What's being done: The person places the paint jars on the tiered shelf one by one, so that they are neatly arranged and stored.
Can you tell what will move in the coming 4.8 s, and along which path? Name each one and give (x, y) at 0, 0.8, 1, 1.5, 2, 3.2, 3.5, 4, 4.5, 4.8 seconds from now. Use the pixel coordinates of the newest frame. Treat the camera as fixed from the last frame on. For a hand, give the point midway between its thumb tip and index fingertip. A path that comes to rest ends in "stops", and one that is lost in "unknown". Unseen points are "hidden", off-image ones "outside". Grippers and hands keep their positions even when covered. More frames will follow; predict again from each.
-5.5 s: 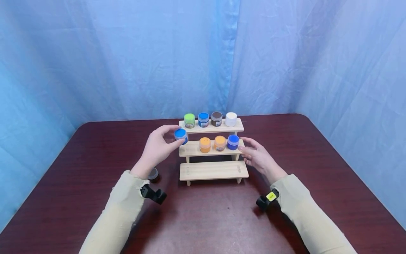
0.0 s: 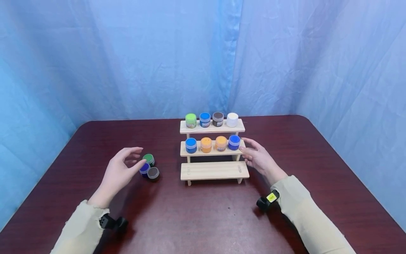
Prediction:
purple paint jar: (145, 170) (145, 170) (145, 170) (145, 170) (145, 170) (143, 172) (142, 172) (137, 169) (133, 164) (133, 164)
left hand: (148, 155) (145, 164) (146, 166) (148, 167) (149, 167) (147, 170) (146, 169) (142, 166) (137, 162) (137, 161)

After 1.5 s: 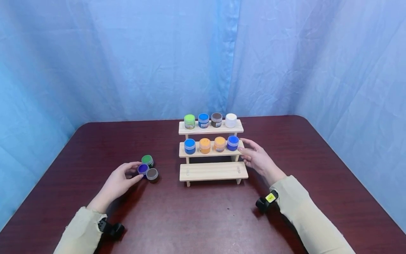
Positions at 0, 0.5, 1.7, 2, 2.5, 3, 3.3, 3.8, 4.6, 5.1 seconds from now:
purple paint jar: (143, 170) (144, 171) (142, 173) (141, 173) (136, 170) (131, 166) (132, 166) (134, 162) (150, 153) (169, 151)
left hand: (146, 168) (148, 168) (146, 171) (145, 170) (141, 167) (135, 163) (136, 162) (139, 160) (155, 150) (173, 149)

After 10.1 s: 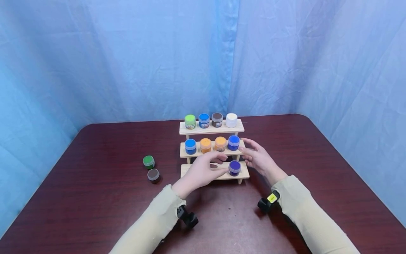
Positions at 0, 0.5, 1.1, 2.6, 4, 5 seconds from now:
left hand: (231, 163) (217, 166) (196, 163) (158, 168) (160, 172) (159, 173)

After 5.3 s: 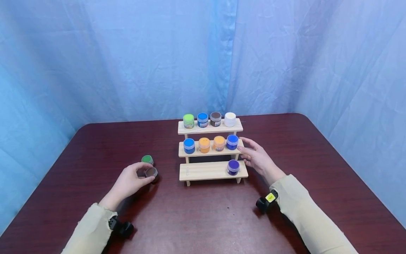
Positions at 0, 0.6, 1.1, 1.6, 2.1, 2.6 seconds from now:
brown paint jar: (152, 174) (150, 169) (152, 164) (155, 159) (168, 151) (182, 149)
left hand: (158, 172) (156, 167) (157, 161) (161, 156) (172, 149) (187, 147)

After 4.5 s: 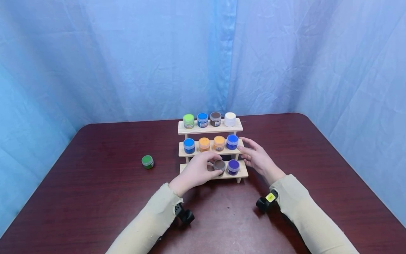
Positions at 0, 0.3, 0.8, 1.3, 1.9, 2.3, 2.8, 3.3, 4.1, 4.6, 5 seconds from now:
left hand: (225, 165) (225, 166) (225, 167) (224, 166) (222, 164) (215, 164) (204, 165) (194, 166) (171, 158) (158, 153) (155, 153)

